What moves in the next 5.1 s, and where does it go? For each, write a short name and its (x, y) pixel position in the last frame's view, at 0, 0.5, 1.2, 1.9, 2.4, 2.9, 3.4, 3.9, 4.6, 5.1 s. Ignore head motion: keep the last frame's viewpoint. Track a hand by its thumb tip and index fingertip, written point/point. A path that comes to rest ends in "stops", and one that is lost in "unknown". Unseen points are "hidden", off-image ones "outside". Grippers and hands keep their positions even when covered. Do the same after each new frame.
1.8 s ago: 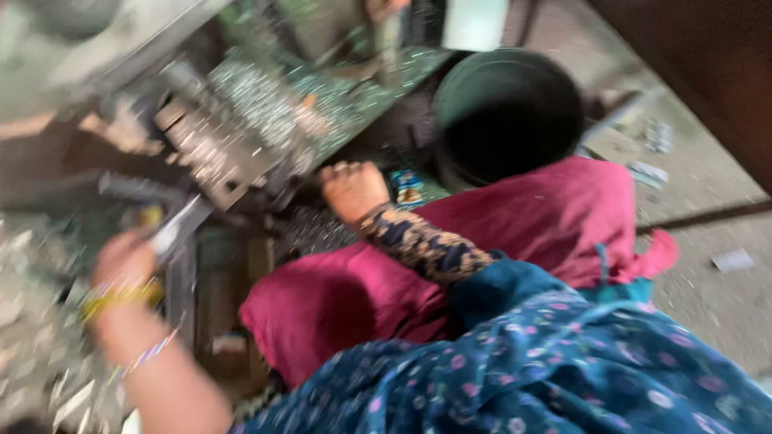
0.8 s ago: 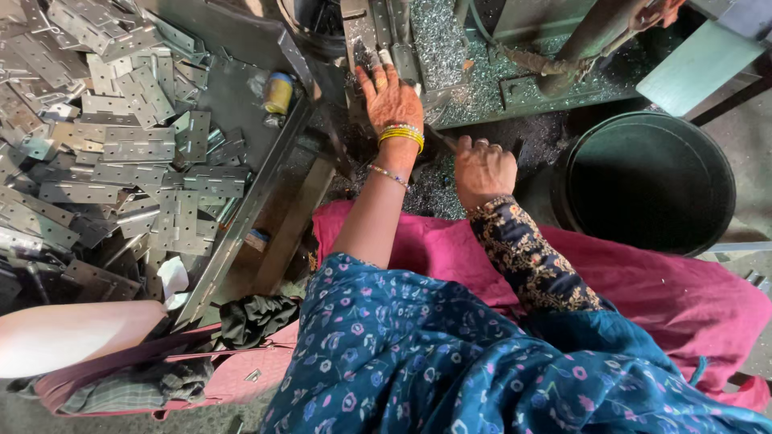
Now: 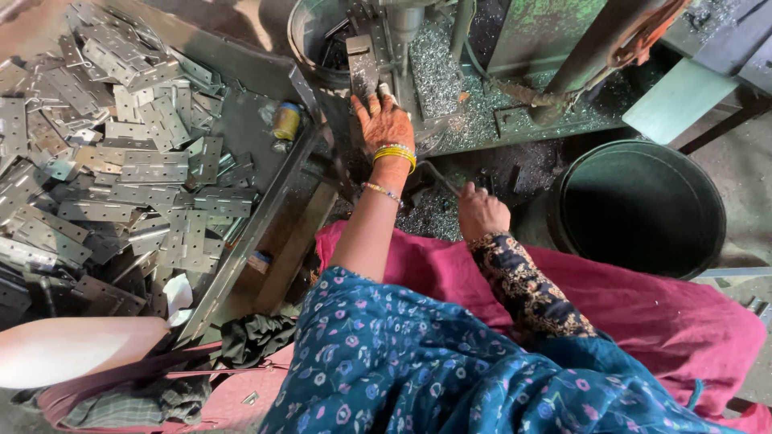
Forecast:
bent metal lever handle: (444, 182) (443, 178) (446, 186) (444, 192) (432, 161) (438, 162) (445, 184) (444, 173) (443, 183) (449, 187)
steel hinge with holes: (397, 96) (397, 93) (396, 88) (392, 72) (395, 109) (404, 108) (403, 98) (398, 83) (394, 68) (394, 70)
left hand: (404, 117)/(392, 110) (398, 107)/(390, 102) (394, 100)/(387, 88) (393, 81)/(384, 69) (407, 140)/(405, 119) (408, 127)/(396, 118) (402, 110)/(390, 99) (398, 96)/(390, 88) (403, 91)/(390, 83) (407, 86)/(397, 73)
right hand: (467, 200)/(473, 198) (464, 201)/(469, 192) (466, 199)/(470, 198) (463, 211)/(467, 209) (453, 176)/(460, 161) (458, 175)/(464, 172) (466, 196)/(471, 193) (467, 196)/(473, 193) (464, 205)/(470, 204) (468, 212)/(472, 208)

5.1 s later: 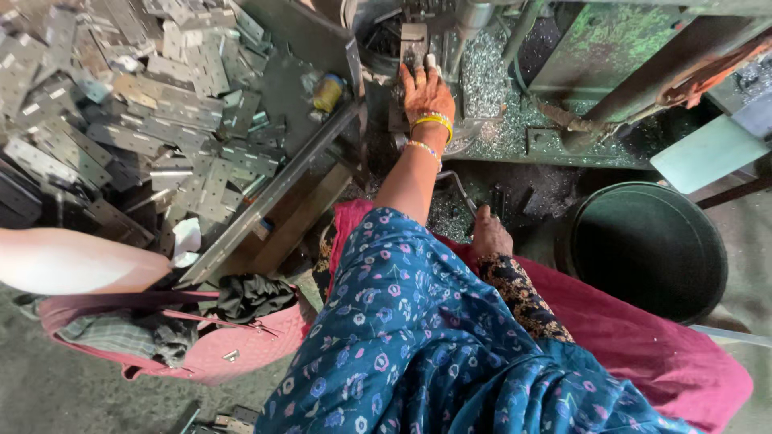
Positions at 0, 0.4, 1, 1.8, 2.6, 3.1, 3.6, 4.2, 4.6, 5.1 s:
bent metal lever handle: (464, 194) (482, 177) (476, 176) (459, 168) (460, 195) (462, 187) (467, 179) (461, 167) (467, 170) (466, 187)
steel hinge with holes: hidden hidden (279, 103) (441, 121) (437, 96) (441, 82) (442, 72) (444, 98) (441, 82) (442, 91)
left hand: (448, 85)/(441, 71) (293, 116)/(255, 99) (275, 97)/(274, 100) (445, 132)/(445, 122) (439, 118)/(432, 115) (434, 96)/(428, 87) (437, 87)/(430, 75) (442, 140)/(428, 113) (455, 94)/(448, 96) (444, 114)/(438, 114)
right hand: (478, 222)/(483, 219) (502, 194)/(507, 196) (480, 198)/(496, 177) (464, 161)/(474, 141) (477, 219)/(480, 217) (482, 206)/(488, 204) (483, 203)/(490, 202) (480, 185)/(486, 178) (486, 193)/(489, 182) (480, 206)/(484, 204)

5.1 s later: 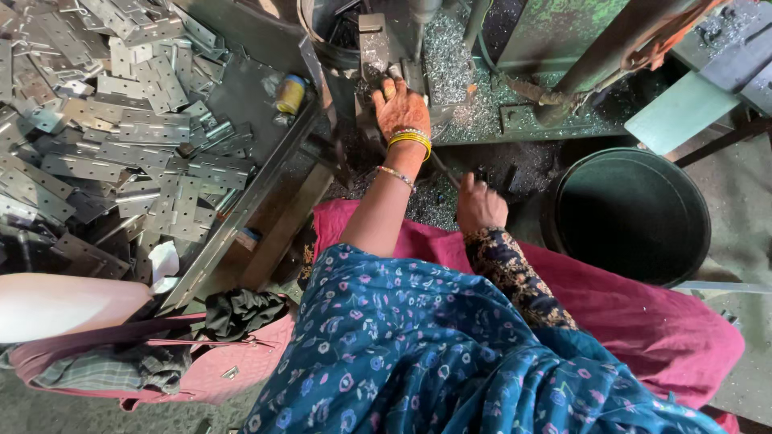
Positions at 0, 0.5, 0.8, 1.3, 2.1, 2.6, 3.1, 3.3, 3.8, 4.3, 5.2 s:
bent metal lever handle: (448, 174) (443, 183) (448, 167) (446, 176) (449, 165) (452, 165) (453, 167) (449, 176) (449, 182) (460, 161) (446, 165)
steel hinge with holes: (411, 80) (407, 79) (408, 67) (404, 56) (399, 50) (399, 45) (398, 44) (400, 46) (403, 45) hidden hidden
steel hinge with holes: hidden hidden hidden hidden hidden hidden hidden hidden hidden (227, 137) (336, 77)
left hand: (416, 102)/(410, 103) (414, 101)/(399, 86) (410, 90)/(404, 87) (407, 80)/(397, 69) (411, 74)/(396, 65) (408, 71)/(395, 61) (408, 73)/(398, 66) (409, 69)/(396, 60) (406, 67)/(397, 56) (255, 140)/(206, 121) (356, 110)/(361, 92)
right hand: (464, 191)/(468, 189) (462, 200)/(466, 193) (469, 190)/(472, 186) (465, 198)/(468, 194) (473, 188)/(477, 184) (473, 190)/(477, 185) (473, 189)/(478, 189) (465, 199)/(470, 195) (463, 209)/(467, 202) (476, 186)/(489, 176) (471, 185)/(474, 183)

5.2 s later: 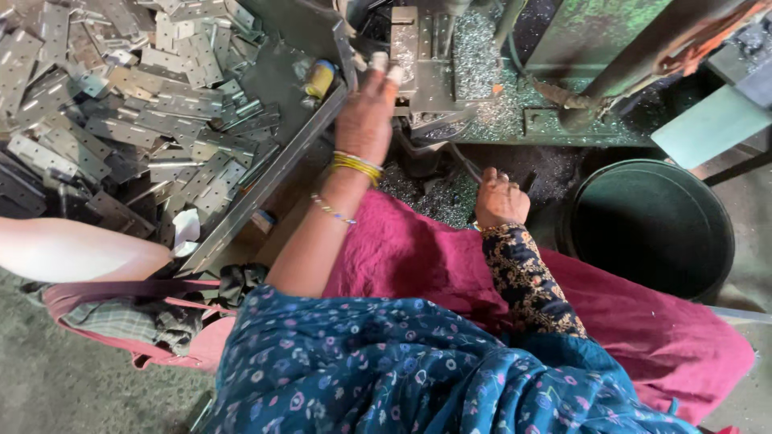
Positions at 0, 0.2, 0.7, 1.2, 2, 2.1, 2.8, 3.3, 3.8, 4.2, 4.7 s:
bent metal lever handle: (466, 163) (466, 164) (469, 162) (466, 168) (463, 176) (468, 164) (460, 182) (460, 160) (464, 156) (462, 182) (462, 179)
steel hinge with holes: (365, 66) (439, 81) (433, 71) (436, 74) (434, 60) (435, 54) (434, 44) (443, 76) (438, 89) (434, 75) (437, 63)
left hand: (382, 101)/(388, 83) (449, 115)/(446, 94) (445, 96)/(426, 75) (442, 100)/(425, 81) (435, 79)/(426, 65) (435, 77)/(428, 66) (436, 63)/(427, 46) (443, 93)/(444, 71) (439, 115)/(427, 112) (441, 99)/(430, 92) (433, 88)/(429, 84)
right hand: (489, 184)/(491, 183) (487, 186)/(490, 183) (487, 181)/(492, 180) (488, 190)/(492, 188) (484, 196)/(488, 192) (488, 191)/(493, 187) (478, 209)/(482, 204) (479, 185)/(483, 176) (484, 175)/(489, 173) (478, 210)/(482, 205) (481, 202)/(485, 197)

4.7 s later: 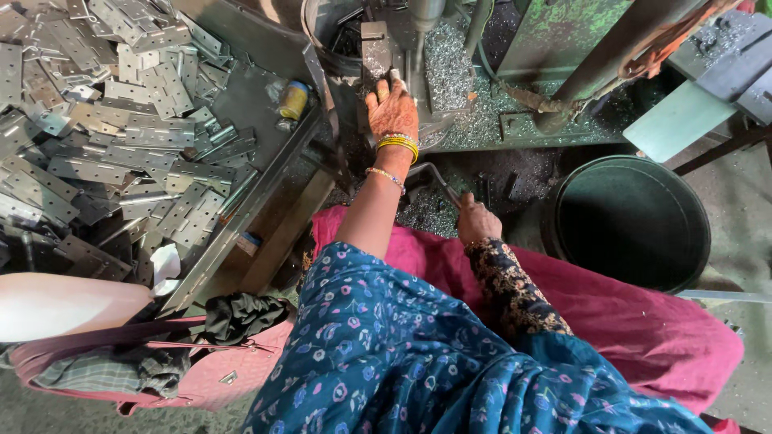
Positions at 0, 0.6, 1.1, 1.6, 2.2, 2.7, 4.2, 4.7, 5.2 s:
bent metal lever handle: (445, 187) (450, 173) (457, 178) (464, 171) (450, 173) (446, 189) (448, 171) (446, 174) (445, 183)
steel hinge with holes: (410, 75) (403, 54) hidden hidden hidden hidden hidden hidden hidden
steel hinge with holes: hidden hidden hidden (247, 118) (414, 102) (408, 87) (412, 86) (412, 81) (407, 64)
left hand: (408, 100)/(404, 96) (408, 83)/(399, 76) (382, 107)/(374, 88) (243, 112)/(246, 110) (421, 128)/(416, 124) (417, 113)/(408, 108) (408, 107)/(402, 96) (409, 103)/(403, 91) (408, 85)/(397, 72)
right hand: (465, 208)/(469, 203) (472, 198)/(476, 193) (479, 202)/(487, 191) (476, 194)/(487, 183) (469, 191)/(473, 188) (467, 210)/(470, 206) (470, 193)/(472, 190) (462, 194)/(471, 192) (465, 205)/(470, 200)

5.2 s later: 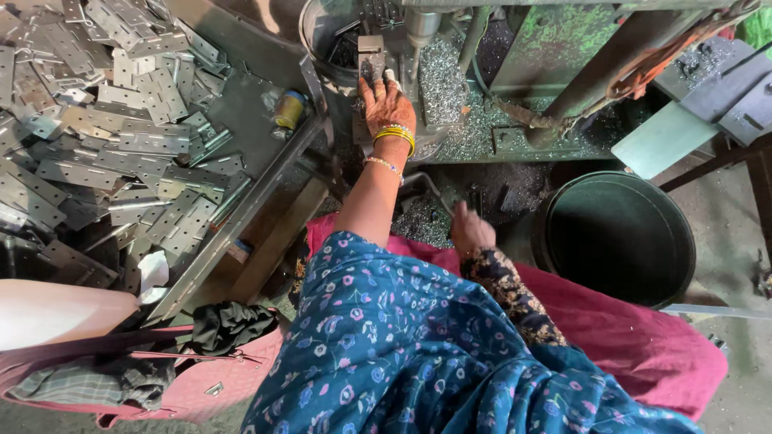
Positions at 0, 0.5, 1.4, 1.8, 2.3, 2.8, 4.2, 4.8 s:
bent metal lever handle: (438, 194) (437, 203) (437, 182) (439, 178) (439, 186) stops
steel hinge with holes: (403, 77) (401, 70) (406, 92) (405, 95) (403, 97) (407, 100) (398, 80) (394, 69)
left hand: (403, 97)/(392, 84) (404, 93)/(394, 81) (415, 110)/(414, 112) (408, 121)/(402, 122) (409, 121)/(401, 122) (405, 125)/(398, 119) (400, 101)/(393, 91) (398, 109)/(393, 104)
right hand: (457, 216)/(462, 212) (454, 221)/(460, 210) (459, 203)/(462, 195) (460, 199)/(464, 196) (459, 206)/(463, 204) (450, 215)/(458, 209) (451, 219)/(460, 213) (449, 214)/(462, 207)

